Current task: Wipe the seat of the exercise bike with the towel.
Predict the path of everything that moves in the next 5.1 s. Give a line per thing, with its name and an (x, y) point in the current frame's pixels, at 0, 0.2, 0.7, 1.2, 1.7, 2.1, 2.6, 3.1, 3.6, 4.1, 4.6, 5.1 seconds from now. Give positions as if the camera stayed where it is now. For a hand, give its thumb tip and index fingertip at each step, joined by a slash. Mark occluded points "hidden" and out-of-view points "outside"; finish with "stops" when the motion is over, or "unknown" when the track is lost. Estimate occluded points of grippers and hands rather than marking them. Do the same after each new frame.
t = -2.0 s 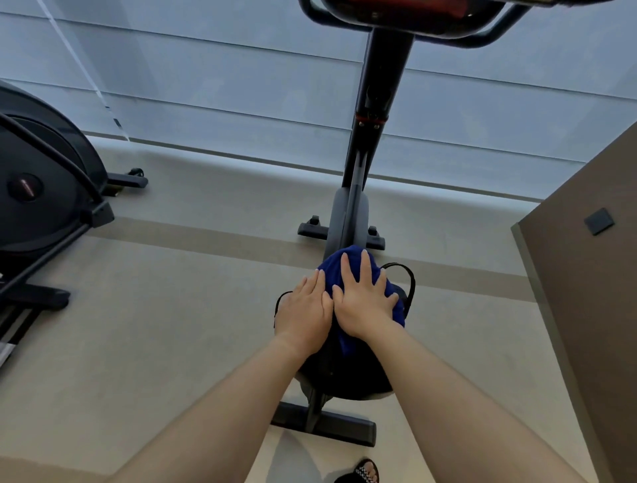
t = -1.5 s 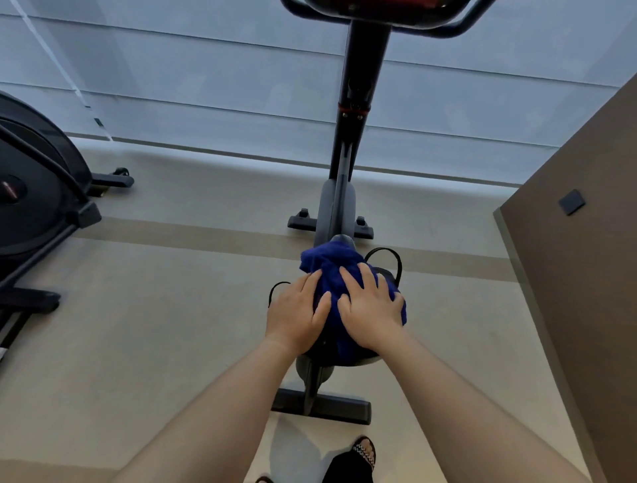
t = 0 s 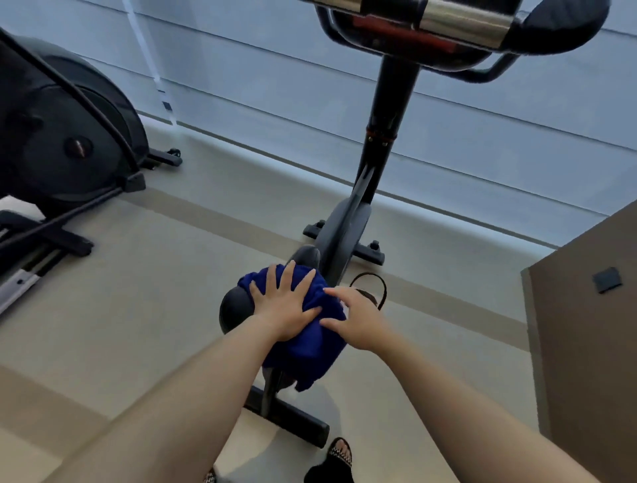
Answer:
blue towel: (301, 321) (301, 325) (285, 314) (282, 312) (281, 318) (292, 297) (289, 292) (261, 312) (282, 315) (282, 306) (286, 314) (302, 326)
left hand: (321, 305)/(312, 266) (309, 307)/(306, 272) (277, 289)/(257, 272) (276, 294)/(263, 269) (279, 306)/(292, 274) (299, 272)/(317, 246) (310, 279)/(329, 260) (282, 296)/(315, 287) (309, 299)/(338, 280) (291, 297)/(324, 301) (287, 305)/(317, 315) (324, 320)/(348, 319)
right hand: (320, 317)/(323, 286) (319, 313)/(317, 284) (287, 303)/(292, 266) (290, 303)/(291, 268) (290, 313)/(301, 293) (309, 281)/(324, 258) (309, 303)/(319, 282) (278, 315)/(317, 314) (312, 307)/(347, 320) (298, 312)/(327, 319) (284, 318)/(309, 336) (326, 333)/(341, 346)

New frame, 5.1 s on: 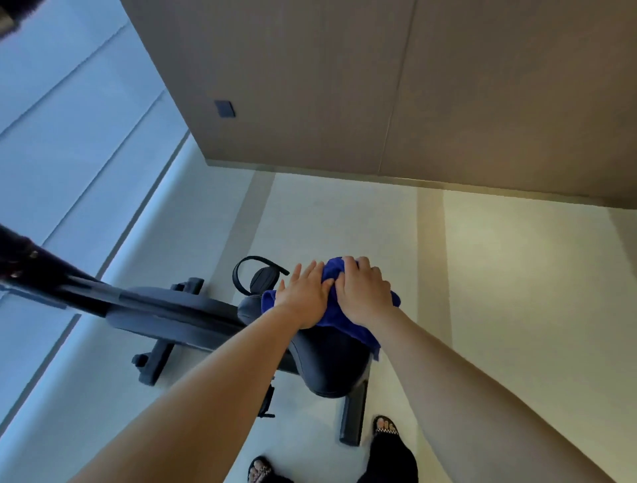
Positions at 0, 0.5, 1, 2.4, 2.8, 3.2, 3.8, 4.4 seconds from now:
blue towel: (333, 302) (348, 312) (353, 325) (323, 323) (326, 323) (346, 349) (331, 341) (300, 335)
left hand: (329, 277)/(319, 260) (336, 308)/(322, 273) (360, 350)/(337, 302) (301, 319)/(264, 308) (306, 332)/(269, 310) (363, 372)/(319, 356) (315, 341)/(272, 342) (250, 328)/(218, 304)
right hand: (341, 273)/(346, 262) (356, 297)/(346, 275) (362, 332)/(340, 311) (305, 305)/(275, 291) (316, 303)/(281, 296) (365, 342)/(325, 334) (314, 330)/(281, 315) (260, 313)/(235, 293)

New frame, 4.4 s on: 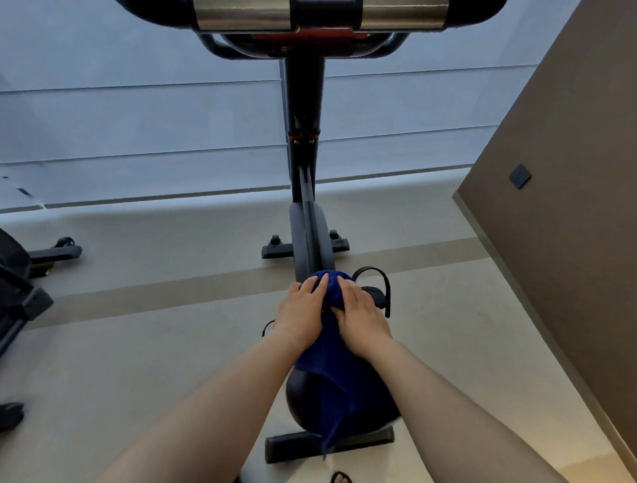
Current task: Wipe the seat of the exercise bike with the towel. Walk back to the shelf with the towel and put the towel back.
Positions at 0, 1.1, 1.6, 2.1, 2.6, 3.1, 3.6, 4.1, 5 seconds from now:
blue towel: (331, 351) (342, 388) (341, 386) outside hidden hidden hidden hidden hidden
left hand: (318, 302)/(324, 267) (337, 391)/(371, 359) (354, 363)/(389, 338) (407, 475)/(450, 472) unknown
right hand: (333, 304)/(339, 276) (354, 397)/(378, 373) (370, 382)/(394, 361) outside unknown

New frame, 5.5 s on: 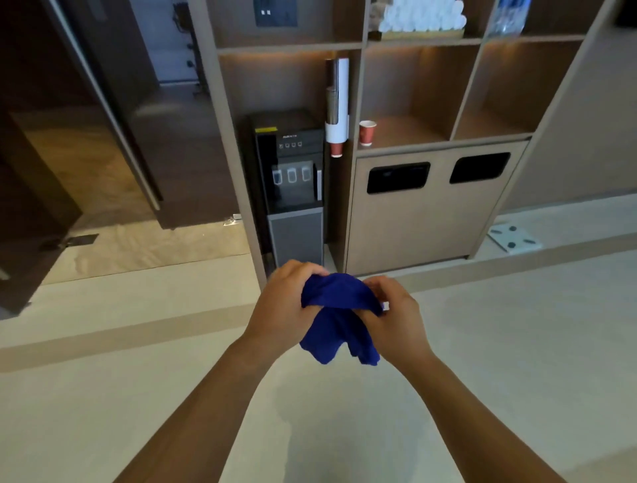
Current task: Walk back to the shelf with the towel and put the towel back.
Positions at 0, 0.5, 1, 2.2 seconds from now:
blue towel: (340, 315) (352, 171) (331, 83) (302, 54)
left hand: (324, 294)/(330, 273) (345, 172)/(345, 144) (316, 76)/(324, 64) (299, 36)/(296, 24)
right hand: (356, 300)/(356, 289) (360, 161)/(358, 146) (340, 70)/(338, 60) (297, 34)/(295, 28)

